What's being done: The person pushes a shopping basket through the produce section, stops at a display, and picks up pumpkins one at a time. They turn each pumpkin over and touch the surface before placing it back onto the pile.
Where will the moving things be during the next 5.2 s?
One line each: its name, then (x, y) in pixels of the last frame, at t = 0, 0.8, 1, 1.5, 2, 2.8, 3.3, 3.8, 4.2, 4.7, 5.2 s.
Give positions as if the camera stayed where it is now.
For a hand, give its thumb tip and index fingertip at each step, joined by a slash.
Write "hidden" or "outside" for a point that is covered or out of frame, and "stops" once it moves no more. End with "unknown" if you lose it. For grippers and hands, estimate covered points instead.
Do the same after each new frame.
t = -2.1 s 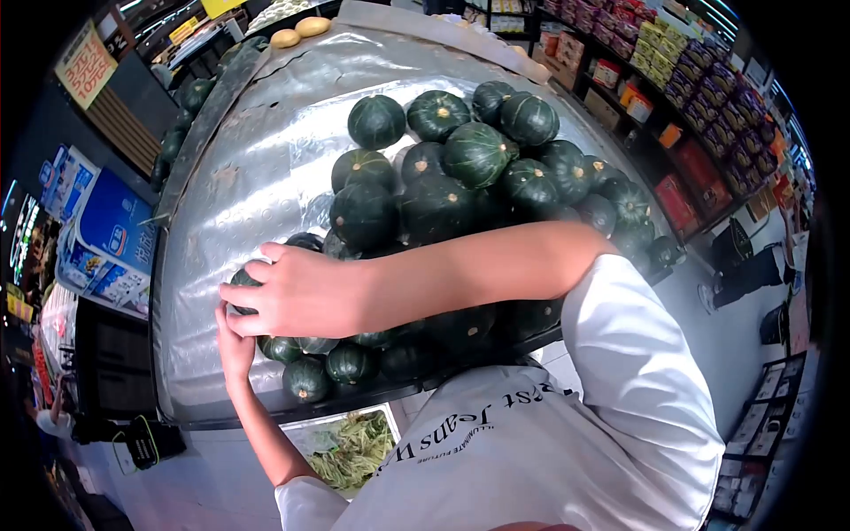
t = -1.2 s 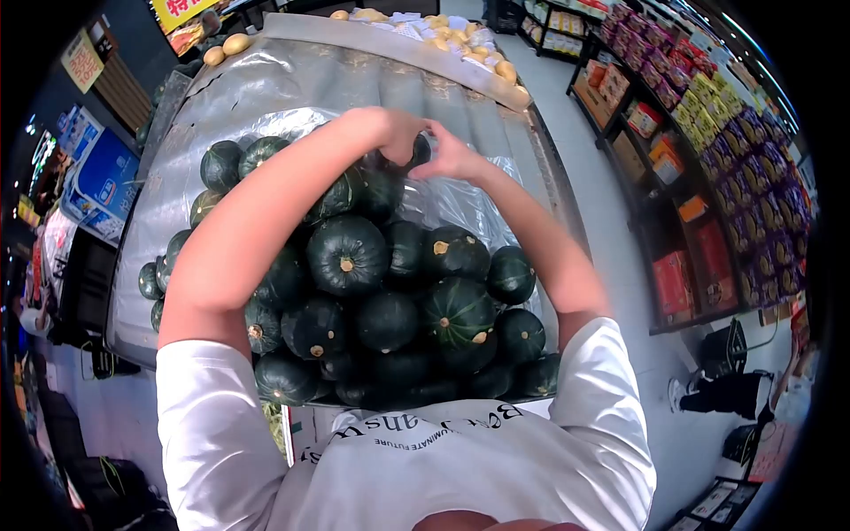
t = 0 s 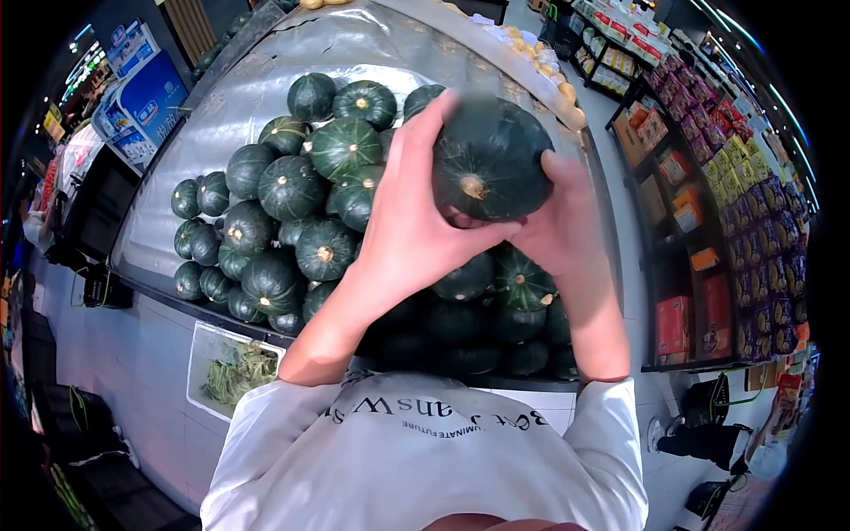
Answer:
dark green pumpkin: (491, 159) (175, 221) (156, 234) (167, 266) (172, 271) stops
green pumpkin with pale stripes: (337, 110) (337, 110) (337, 110) (337, 110) (337, 110) (436, 130) (416, 96) (330, 166) (186, 188) (147, 246) (156, 269)
left hand: (508, 227)/(446, 96) (146, 221)/(175, 199) (140, 244)/(148, 218) (169, 276)/(154, 259) (149, 233)/(126, 226) (455, 156)/(441, 99) (426, 65)/(419, 71) (225, 144)/(303, 148) (166, 235)/(134, 184) (146, 262)/(121, 239) (153, 281)/(137, 259)
right hand: (544, 154)/(481, 132) (158, 256)/(140, 191) (147, 253)/(131, 208) (174, 276)/(150, 256) (138, 216)/(151, 208) (519, 191)/(521, 154) (469, 157)/(479, 71) (311, 228)/(289, 95) (151, 230)/(135, 167) (140, 261)/(125, 234) (151, 277)/(140, 256)

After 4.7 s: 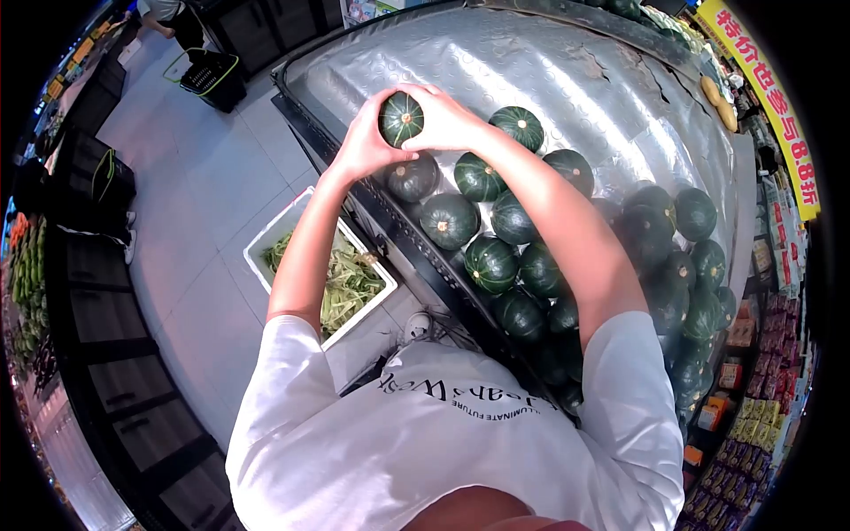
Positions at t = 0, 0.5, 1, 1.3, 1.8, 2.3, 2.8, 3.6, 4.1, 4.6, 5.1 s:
green pumpkin with pale stripes: (401, 118) (371, 141) stops
green pumpkin: (701, 312) (701, 312) (701, 312) (701, 312) (702, 313) (722, 366) (616, 253) (437, 131) stops
left hand: (415, 153)/(395, 88) (377, 164)/(365, 115) (646, 302)/(692, 246) (704, 358)/(744, 327) (694, 330)/(731, 319) (739, 346)/(736, 362) (583, 196)/(644, 232) (437, 156)/(446, 90) (488, 152)/(481, 86) (715, 361)/(751, 334) (704, 324)/(737, 301)
right hand: (408, 145)/(400, 84) (378, 158)/(372, 116) (649, 298)/(653, 269) (733, 384)/(751, 356) (715, 393)/(733, 360) (704, 424)/(769, 354) (618, 324)/(680, 256) (452, 155)/(441, 101) (593, 228)/(583, 189) (732, 372)/(747, 356) (714, 334)/(727, 308)

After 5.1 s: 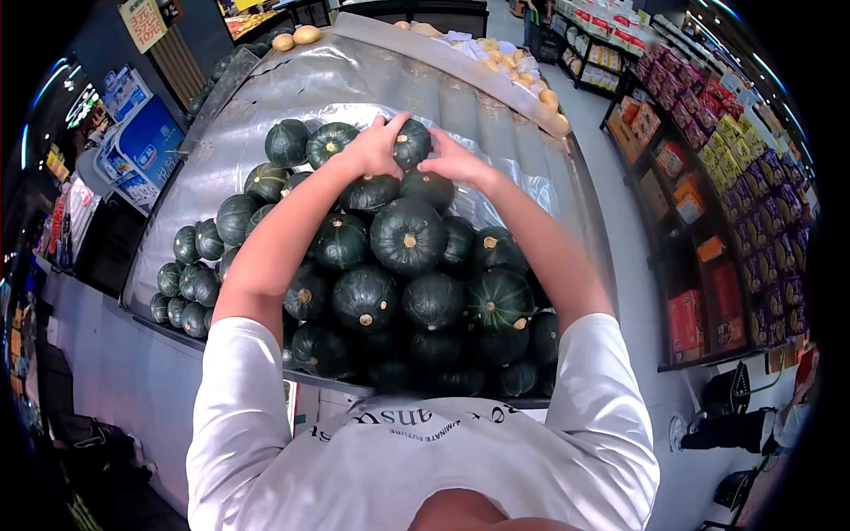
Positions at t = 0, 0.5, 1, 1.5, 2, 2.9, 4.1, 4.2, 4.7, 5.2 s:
dark green pumpkin: (409, 142) (336, 121) (184, 253) (151, 275) (164, 243) stops
ribbed dark green pumpkin: (371, 191) (371, 191) (371, 191) (371, 191) (371, 191) (371, 191) (252, 150) (223, 183) (158, 280) (172, 308)
left hand: (397, 176)/(410, 114) (278, 107)/(363, 129) (152, 259)/(186, 243) (157, 298)/(131, 258) (167, 259)/(145, 226) (243, 223)/(247, 175) (196, 166)/(259, 137) (182, 201)/(222, 171) (149, 292)/(144, 276) (152, 302)/(168, 287)
right hand: (418, 167)/(424, 130) (363, 171)/(351, 70) (196, 268)/(139, 248) (151, 290)/(130, 264) (164, 260)/(150, 232) (458, 189)/(473, 159) (240, 203)/(240, 111) (216, 230)/(200, 139) (148, 311)/(107, 269) (164, 328)/(138, 285)

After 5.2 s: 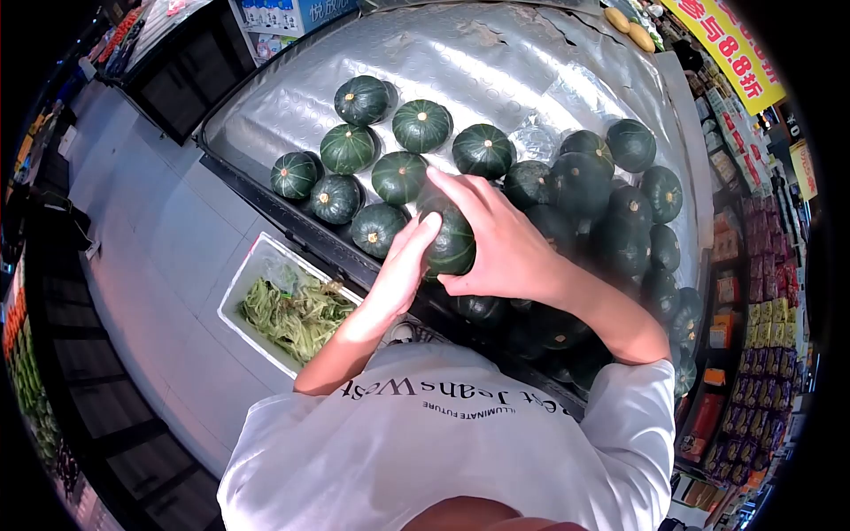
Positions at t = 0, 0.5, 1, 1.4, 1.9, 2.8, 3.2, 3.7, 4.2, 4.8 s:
ribbed dark green pumpkin: (445, 232) (498, 97) stops
dark green pumpkin: hidden hidden hidden (669, 250) (673, 241) (687, 248) (636, 221) (522, 186) (365, 167) (292, 126)
ribbed green pumpkin with yellow marks: (660, 194) (660, 194) (660, 194) (660, 194) (660, 194) (655, 243) hidden hidden hidden hidden
left hand: (431, 210)/(449, 195) (499, 92)/(505, 78) (557, 107)/(553, 65) (687, 242)/(697, 211) (665, 262)/(683, 232) (682, 286)/(698, 211) (630, 197)/(631, 178) (450, 149)/(501, 156) (389, 211)/(335, 135) (307, 149)/(284, 108)
right hand: (449, 272)/(434, 170) (488, 119)/(496, 61) (667, 136)/(680, 95) (670, 264)/(675, 238) (668, 266)/(664, 223) (678, 233)/(672, 220) (637, 273)/(680, 189) (522, 256)/(547, 122) (381, 201)/(344, 121) (302, 142)/(285, 107)

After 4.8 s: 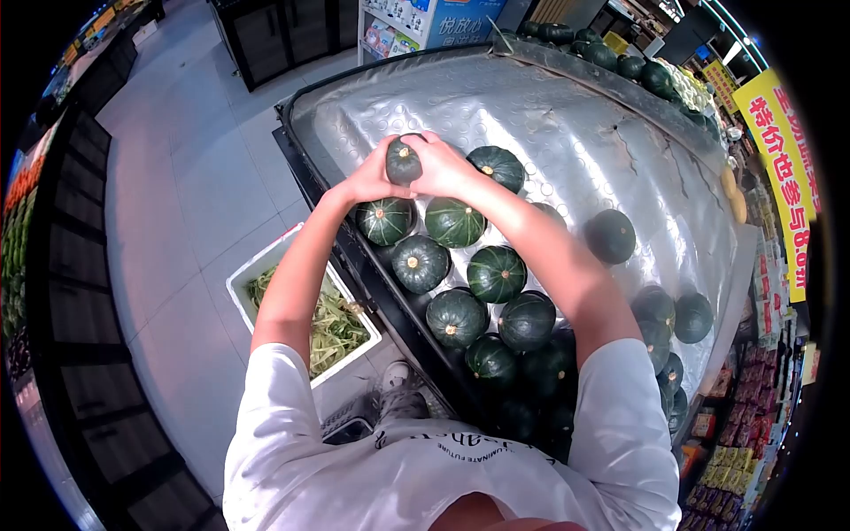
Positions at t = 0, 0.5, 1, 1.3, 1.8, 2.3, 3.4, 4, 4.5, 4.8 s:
ribbed green pumpkin with yellow marks: hidden hidden (672, 407) (676, 419) (710, 456) (622, 415) (564, 178) (573, 188) stops
dark green pumpkin: (692, 317) (692, 317) (692, 317) (692, 317) (692, 317) (692, 317) (692, 317) (693, 315) (714, 365) (695, 368)
left hand: (414, 198)/(403, 134) (434, 170)/(414, 122) (686, 438)/(711, 415) (679, 419)/(702, 386) (727, 445)/(725, 444) (610, 403)/(637, 403) (576, 160)/(567, 130) (675, 328)/(687, 275) (696, 404)/(742, 343) (705, 372)/(697, 320)
right hand: (412, 189)/(406, 137) (617, 353)/(622, 295) (679, 412)/(684, 387) (681, 419)/(674, 402) (676, 485)/(729, 467) (641, 448)/(659, 391) (569, 209)/(577, 145) (692, 310)/(706, 292) (743, 354)/(723, 337) (681, 436)/(729, 355)

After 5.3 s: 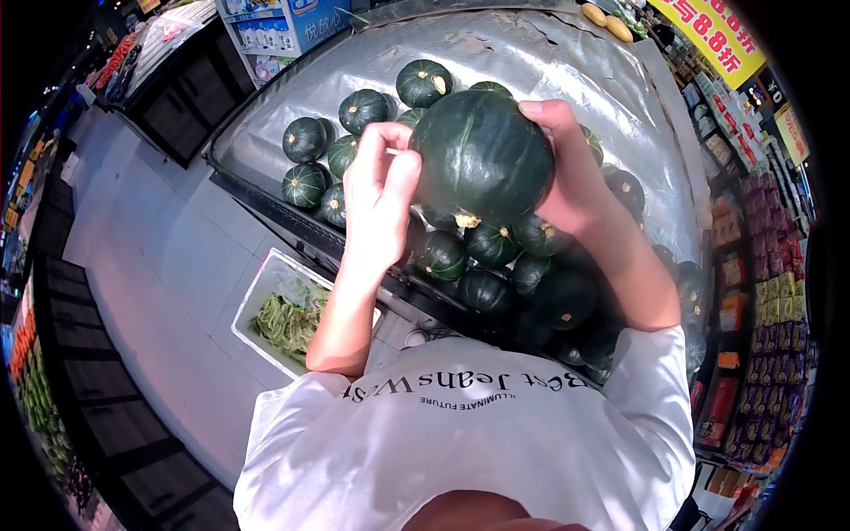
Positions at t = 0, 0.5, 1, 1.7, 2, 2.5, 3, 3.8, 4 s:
dark green pumpkin: (481, 157) (405, 178) (374, 60) (317, 95) (329, 97) stops
dark green pumpkin: hidden hidden hidden hidden hidden (623, 190) (649, 175) (605, 162) (545, 153)
left hand: (419, 150)/(417, 134) (359, 156)/(385, 152) (347, 59)/(393, 77) (302, 89)/(302, 98) (308, 79)/(313, 81) (509, 97)/(507, 65) (646, 197)/(657, 149) (592, 179)/(566, 150) (551, 221)/(507, 111)
right hand: (519, 103)/(463, 97) (419, 206)/(409, 145) (368, 74)/(373, 34) (311, 110)/(320, 81) (349, 78)/(346, 50) (621, 199)/(619, 171) (654, 167)/(644, 157) (641, 170)/(608, 136) (579, 129)/(524, 144)

